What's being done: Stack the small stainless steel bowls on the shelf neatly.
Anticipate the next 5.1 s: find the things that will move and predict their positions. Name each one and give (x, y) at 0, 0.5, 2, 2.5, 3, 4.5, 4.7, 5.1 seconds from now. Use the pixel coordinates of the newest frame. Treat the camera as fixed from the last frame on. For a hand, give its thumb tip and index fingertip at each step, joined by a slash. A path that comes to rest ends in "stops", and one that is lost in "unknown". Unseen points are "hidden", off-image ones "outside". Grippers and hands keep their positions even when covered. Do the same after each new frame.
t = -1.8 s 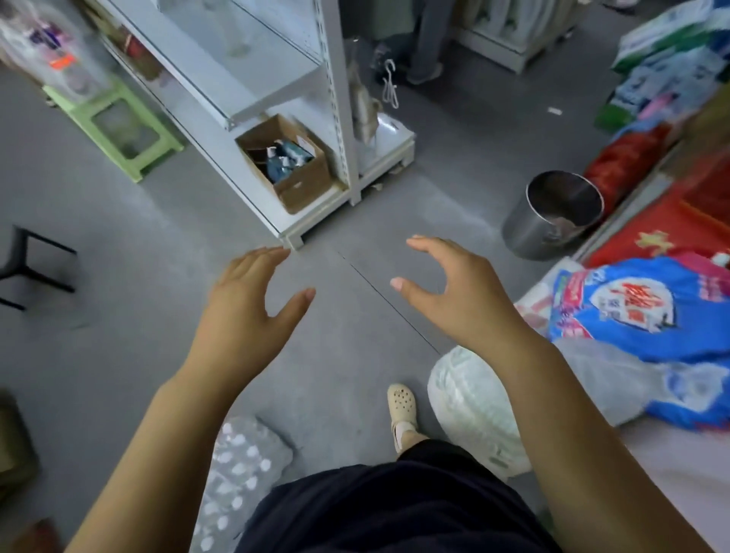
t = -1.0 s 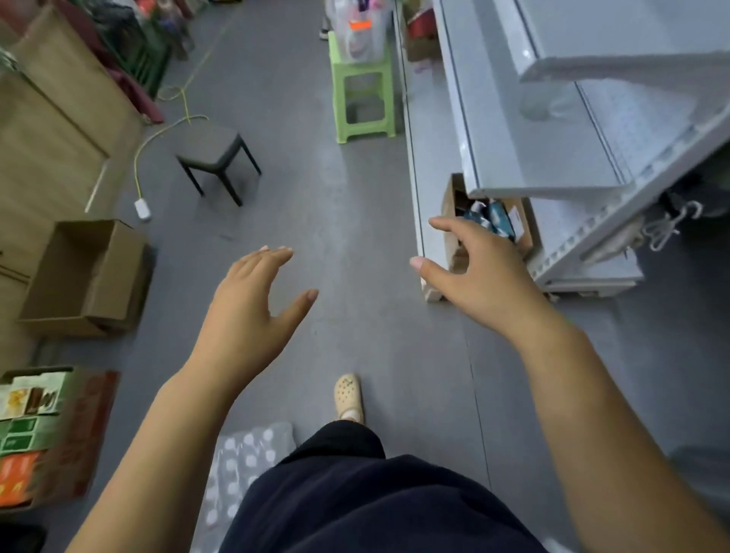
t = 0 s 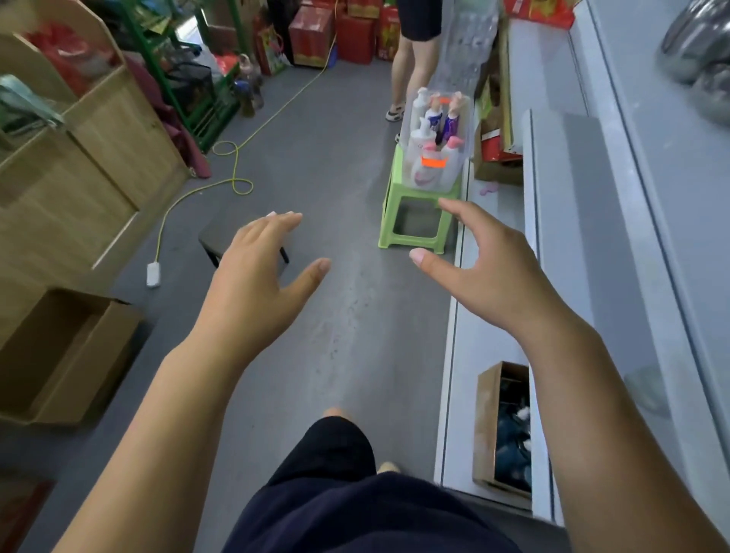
medium stainless steel bowl: (696, 34) (696, 34) (717, 13) outside (659, 4) (661, 9) stops
small stainless steel bowl: (714, 94) (714, 94) outside outside outside (716, 33) (715, 46) (715, 56)
left hand: (322, 263)/(297, 216) (387, 72)/(382, 38) (695, 38)/outside (687, 4)/outside (647, 23)/(646, 1) (699, 2)/(716, 21) (697, 2)/(710, 29) (697, 7)/(705, 35)
right hand: (419, 249)/(440, 196) (447, 78)/(479, 56) (700, 54)/outside (700, 52)/outside (697, 10)/outside (687, 30)/outside (677, 41)/outside (665, 46)/outside

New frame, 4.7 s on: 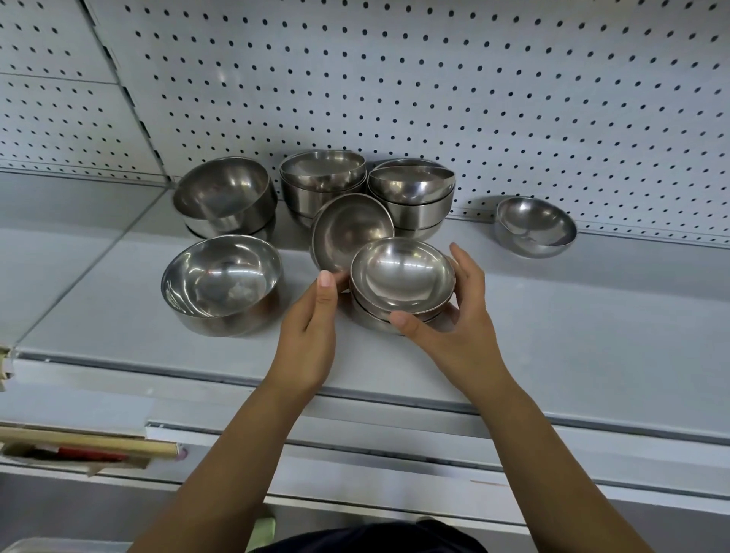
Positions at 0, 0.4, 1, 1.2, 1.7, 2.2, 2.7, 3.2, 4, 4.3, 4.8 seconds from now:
small stainless steel bowl: (403, 278) (408, 280) (458, 282) (463, 282) (461, 283) (463, 283) (463, 297) (457, 312) (476, 308) (487, 312) (478, 311)
small stainless steel bowl: (382, 320) (400, 321) (448, 326) (455, 325) (452, 325) (454, 328) (450, 331) (457, 334) (511, 324) (532, 329) (516, 325)
small stainless steel bowl: (349, 228) (349, 228) (355, 246) (351, 246) (359, 249) (365, 211) (454, 242) (471, 271) (486, 267) (495, 270) (485, 271)
small stainless steel bowl: (535, 226) (535, 226) (535, 226) (535, 226) (535, 226) (535, 226) (535, 226) (535, 226) (535, 226) (532, 223) (517, 207)
left hand: (325, 274)/(355, 267) (328, 275)/(362, 275) (349, 269)/(309, 246) (339, 256)/(307, 245) (329, 268)/(306, 253) (331, 236)/(311, 227) (407, 227)/(406, 238) (424, 246)/(425, 263) (506, 315)/(441, 235) (504, 320)/(440, 237) (500, 325)/(420, 241)
right hand: (389, 319)/(442, 249) (390, 334)/(449, 249) (428, 325)/(501, 259) (436, 332)/(502, 258) (435, 330)/(500, 260) (436, 333)/(498, 261) (447, 326)/(502, 259) (451, 328)/(492, 267) (529, 249)/(579, 229) (516, 238)/(563, 217) (538, 235)/(536, 199)

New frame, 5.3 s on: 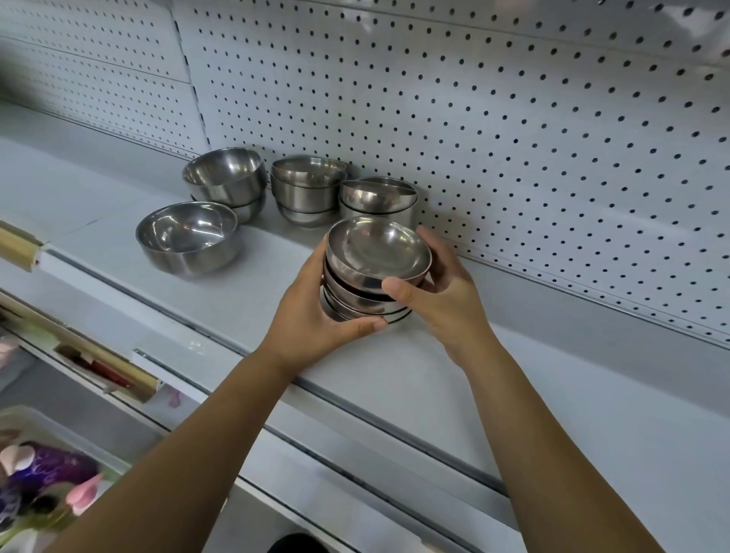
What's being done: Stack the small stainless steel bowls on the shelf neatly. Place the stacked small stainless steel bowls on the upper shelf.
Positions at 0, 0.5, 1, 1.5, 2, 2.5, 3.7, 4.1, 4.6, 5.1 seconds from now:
small stainless steel bowl: (365, 312) (363, 314) (369, 317) (365, 312) (354, 308) (352, 307) (345, 303) (344, 306) (399, 369) outside
small stainless steel bowl: (363, 323) (363, 324) (369, 329) (353, 321) (343, 314) (343, 314) (337, 311) (334, 312) (388, 372) outside
small stainless steel bowl: (368, 299) (367, 302) (371, 303) (369, 302) (362, 298) (363, 296) (354, 296) (352, 299) (412, 363) outside
small stainless steel bowl: (378, 254) (378, 257) (377, 259) (381, 261) (383, 262) (385, 260) (366, 286) (366, 291) (428, 350) outside
small stainless steel bowl: (379, 195) (379, 195) (379, 195) (379, 195) (386, 197) (384, 166) (396, 250) (396, 251) (469, 302) outside
left hand: (384, 323)/(343, 236) (386, 322)/(343, 241) (342, 282)/(314, 237) (345, 196)/(348, 183) (366, 196)/(369, 199) (361, 160)/(363, 153) (339, 278)/(360, 204) (343, 280)/(368, 217) (411, 340)/(439, 266) outside
right hand: (378, 288)/(414, 232) (387, 299)/(412, 234) (378, 304)/(405, 247) (344, 326)/(407, 261) (336, 318)/(406, 268) (336, 312)/(410, 269) (341, 316)/(415, 275) (340, 320)/(403, 273) (390, 369)/(474, 333) outside

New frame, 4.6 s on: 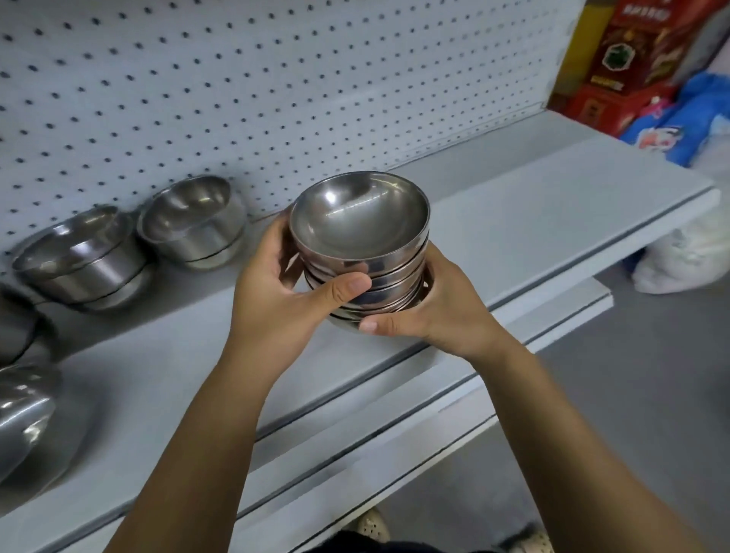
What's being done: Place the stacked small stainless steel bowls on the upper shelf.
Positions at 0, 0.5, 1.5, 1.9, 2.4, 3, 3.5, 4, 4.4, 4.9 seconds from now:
small stainless steel bowl: (367, 312) (693, 320) outside outside outside outside outside outside outside outside
small stainless steel bowl: (363, 323) (682, 328) outside outside outside outside outside outside outside outside
small stainless steel bowl: (372, 299) (700, 309) outside outside outside outside outside outside outside outside
small stainless steel bowl: (372, 279) (710, 290) outside outside outside outside outside outside outside outside
small stainless steel bowl: (360, 221) (712, 223) outside outside outside outside outside outside outside outside
left hand: (364, 280)/(319, 211) outside/(678, 199) outside outside outside outside outside outside outside outside
right hand: (361, 321)/(382, 240) (695, 325)/(728, 245) outside outside outside outside outside outside outside outside

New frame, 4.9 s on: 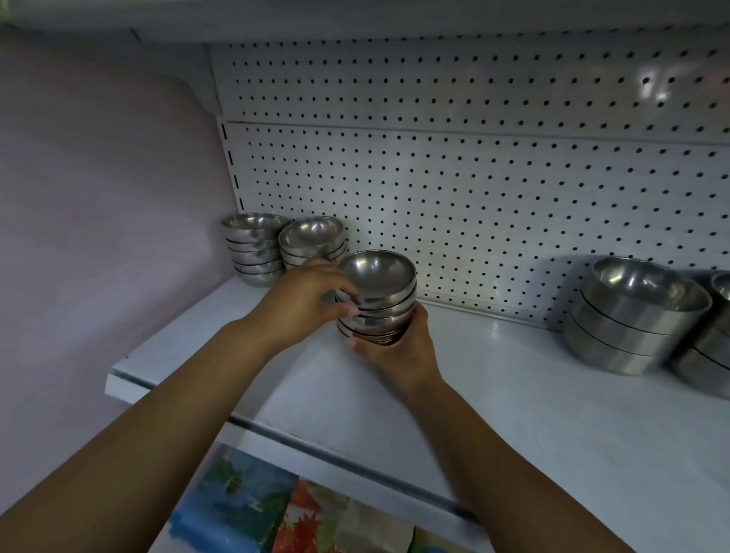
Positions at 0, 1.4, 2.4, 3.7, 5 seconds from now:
small stainless steel bowl: (375, 334) (384, 293) (385, 296) hidden hidden
small stainless steel bowl: (375, 342) (381, 304) (382, 306) hidden hidden
small stainless steel bowl: (376, 324) (386, 285) (387, 288) hidden hidden
small stainless steel bowl: (378, 310) (388, 276) (388, 278) hidden hidden
small stainless steel bowl: (376, 278) (388, 248) (388, 250) hidden hidden
left hand: (353, 312)/(357, 297) (364, 271)/(367, 268) (361, 271)/(367, 273) outside unknown
right hand: (355, 344)/(389, 303) (371, 298)/(400, 264) (370, 301)/(401, 270) outside unknown

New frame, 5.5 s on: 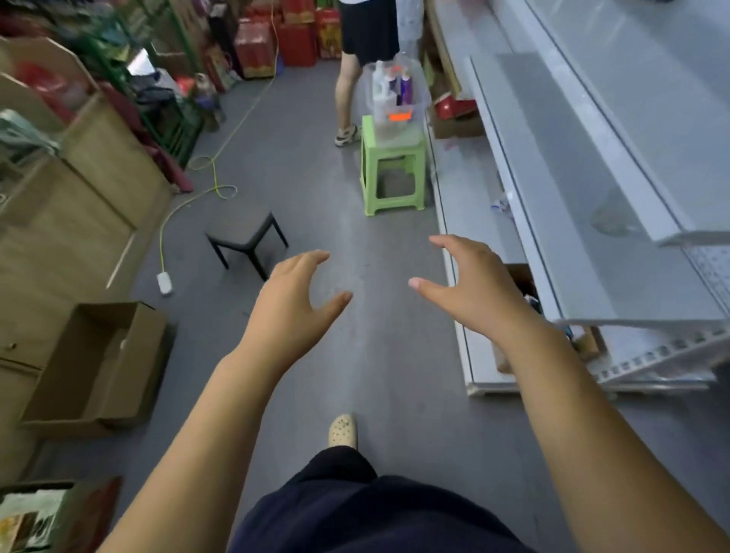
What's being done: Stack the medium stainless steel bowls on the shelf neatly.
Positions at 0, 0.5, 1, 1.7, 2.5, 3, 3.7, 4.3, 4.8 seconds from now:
left hand: (348, 289)/(327, 249) (352, 119)/(342, 95) (418, 24)/(410, 6) outside outside outside outside outside outside
right hand: (414, 275)/(430, 231) (401, 114)/(417, 94) (465, 7)/outside outside outside outside outside outside outside

